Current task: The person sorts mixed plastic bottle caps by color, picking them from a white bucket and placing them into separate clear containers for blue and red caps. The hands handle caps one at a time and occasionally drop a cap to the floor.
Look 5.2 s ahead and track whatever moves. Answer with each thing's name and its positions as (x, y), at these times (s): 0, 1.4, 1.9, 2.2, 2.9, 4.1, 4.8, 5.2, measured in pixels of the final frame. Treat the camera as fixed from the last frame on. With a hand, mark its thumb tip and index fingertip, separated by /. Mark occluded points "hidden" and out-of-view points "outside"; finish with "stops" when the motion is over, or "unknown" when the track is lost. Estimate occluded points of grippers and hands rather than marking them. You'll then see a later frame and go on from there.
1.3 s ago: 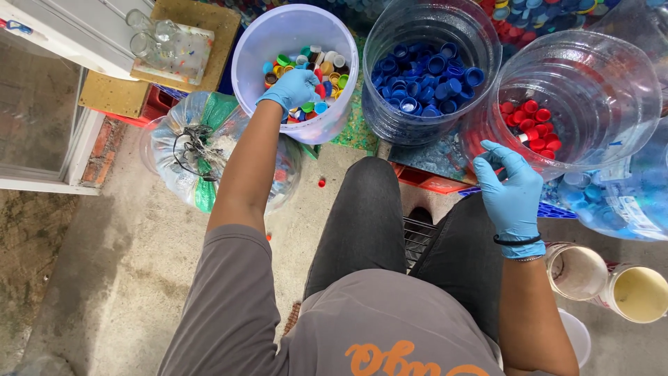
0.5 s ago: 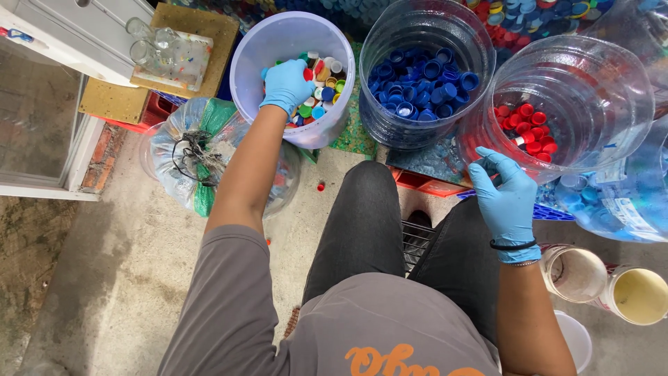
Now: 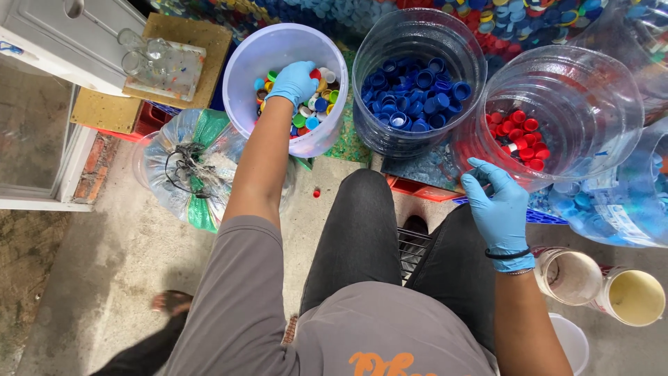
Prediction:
red bottle caps: (315, 74) (354, 64) (478, 128) (574, 118) hidden hidden hidden hidden
left hand: (315, 79)/(315, 74) (355, 75)/(363, 51) (475, 156)/(493, 90) (386, 120)/(372, 58) (275, 107)/(264, 88) (279, 96)/(275, 98) (282, 98)/(276, 96) (288, 103)/(281, 104)
right hand: (467, 176)/(470, 160) (433, 153)/(432, 135) (474, 129)/(469, 115) (572, 129)/(576, 106) (620, 131)/(600, 119) (480, 164)/(466, 153) stops

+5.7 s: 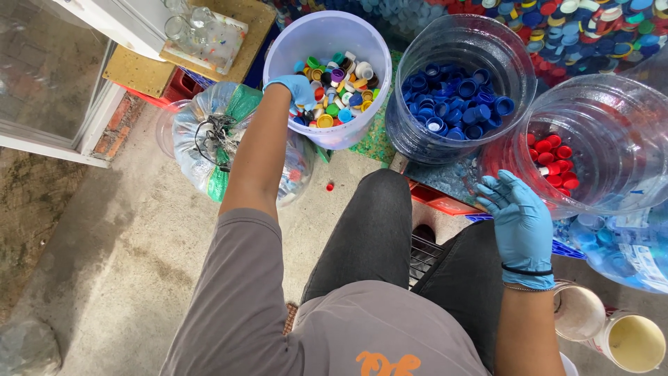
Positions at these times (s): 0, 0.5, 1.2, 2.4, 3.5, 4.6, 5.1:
small light blue bottle cap: hidden hidden hidden (481, 117) (520, 311) stops
left hand: (308, 107)/(303, 106) (316, 114)/(311, 101) (329, 97)/(323, 98) (515, 143)/(524, 124) (357, 85)/(352, 49) (315, 76)/(316, 73) (308, 84)/(308, 80)
right hand: (515, 186)/(499, 173) (511, 185)/(495, 173) (509, 185)/(494, 171) (490, 131)/(516, 99) outside (523, 196)/(527, 175) (516, 196)/(519, 178)

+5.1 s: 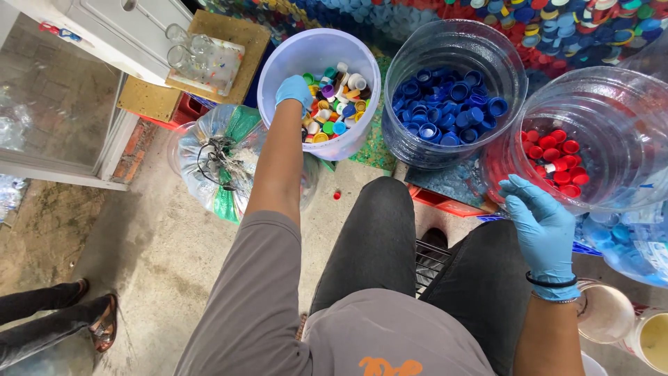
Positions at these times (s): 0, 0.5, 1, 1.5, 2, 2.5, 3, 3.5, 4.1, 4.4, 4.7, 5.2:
light blue bottle cap: hidden hidden hidden hidden hidden hidden hidden (350, 72) (523, 193) outside outside hidden
left hand: (304, 98)/(303, 93) (302, 109)/(308, 107) (366, 129)/(383, 113) (434, 143)/(449, 107) (319, 87)/(320, 78) (324, 83)/(334, 76) (329, 89)/(332, 84) (361, 79)/(367, 79) (516, 194)/(522, 180) (445, 155)/(451, 150) (341, 103)/(339, 97) (319, 108)/(323, 104)
right hand: (510, 198)/(512, 178) (484, 196)/(486, 176) (388, 147)/(390, 122) (548, 151)/(559, 135) outside (648, 209)/(666, 193) (529, 196)/(538, 176) (454, 177)/(472, 146) (504, 197)/(530, 174) outside outside (667, 213)/outside

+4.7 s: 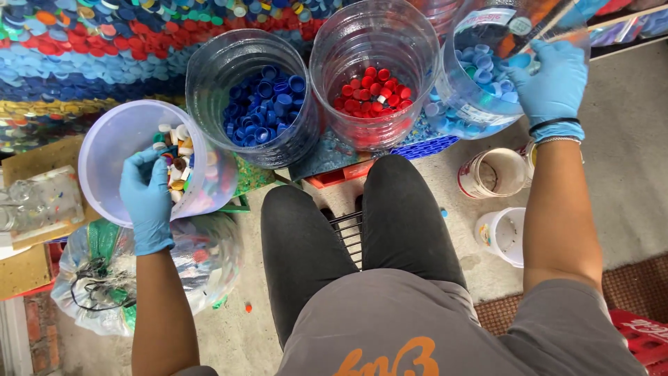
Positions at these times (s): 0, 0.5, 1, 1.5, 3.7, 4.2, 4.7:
left hand: (162, 160)/(157, 156) (167, 172)/(170, 166) (166, 142)/(163, 147) (165, 144)/(154, 143) (198, 180)/(190, 157) (180, 175)/(190, 167) (190, 188)/(194, 188)
right hand: (515, 62)/(532, 39) (433, 86)/(433, 67) (323, 151)/(316, 132) (329, 152)/(322, 134) unknown

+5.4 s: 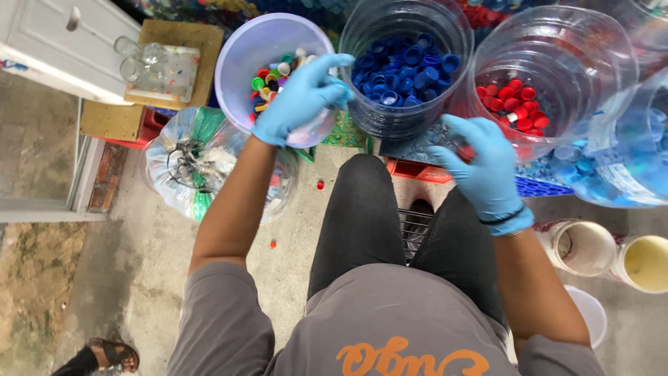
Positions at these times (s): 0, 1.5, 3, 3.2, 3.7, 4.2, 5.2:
large blue bottle cap: hidden hidden hidden (292, 119) (279, 94) (303, 96) hidden
left hand: (340, 92)/(355, 60) (303, 108)/(314, 96) (316, 111)/(294, 112) (315, 109)/(296, 104) (281, 81)/(280, 85) (297, 75)/(314, 64) (321, 98)/(332, 98)
right hand: (430, 151)/(443, 119) (611, 139)/(619, 124) (532, 144)/(539, 129) (520, 142)/(527, 128) (413, 131)/(418, 110) (297, 110)/(296, 62) outside

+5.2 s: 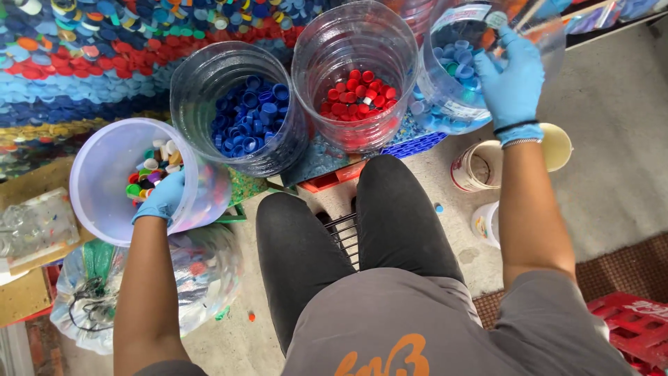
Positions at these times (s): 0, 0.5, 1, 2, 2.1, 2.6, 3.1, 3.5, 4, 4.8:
dark blue bottle cap: hidden hidden hidden hidden hidden hidden hidden (129, 190) (220, 131) hidden
left hand: (196, 173)/(209, 167) (179, 187)/(178, 186) (173, 188)/(180, 192) (174, 190)/(169, 196) (162, 185)/(165, 194) (170, 196)/(176, 200) (199, 188)/(197, 189) (148, 191)/(146, 186) (170, 170)/(163, 148) (210, 178)/(212, 169)
right hand: (478, 57)/(503, 27) (324, 127)/(316, 102) (206, 199)/(184, 174) (192, 196)/(171, 185) (184, 197)/(157, 176) (229, 124)/(209, 95) (268, 139)/(252, 120) (215, 189)/(202, 166) (208, 144)/(207, 124) (253, 138)/(242, 123)

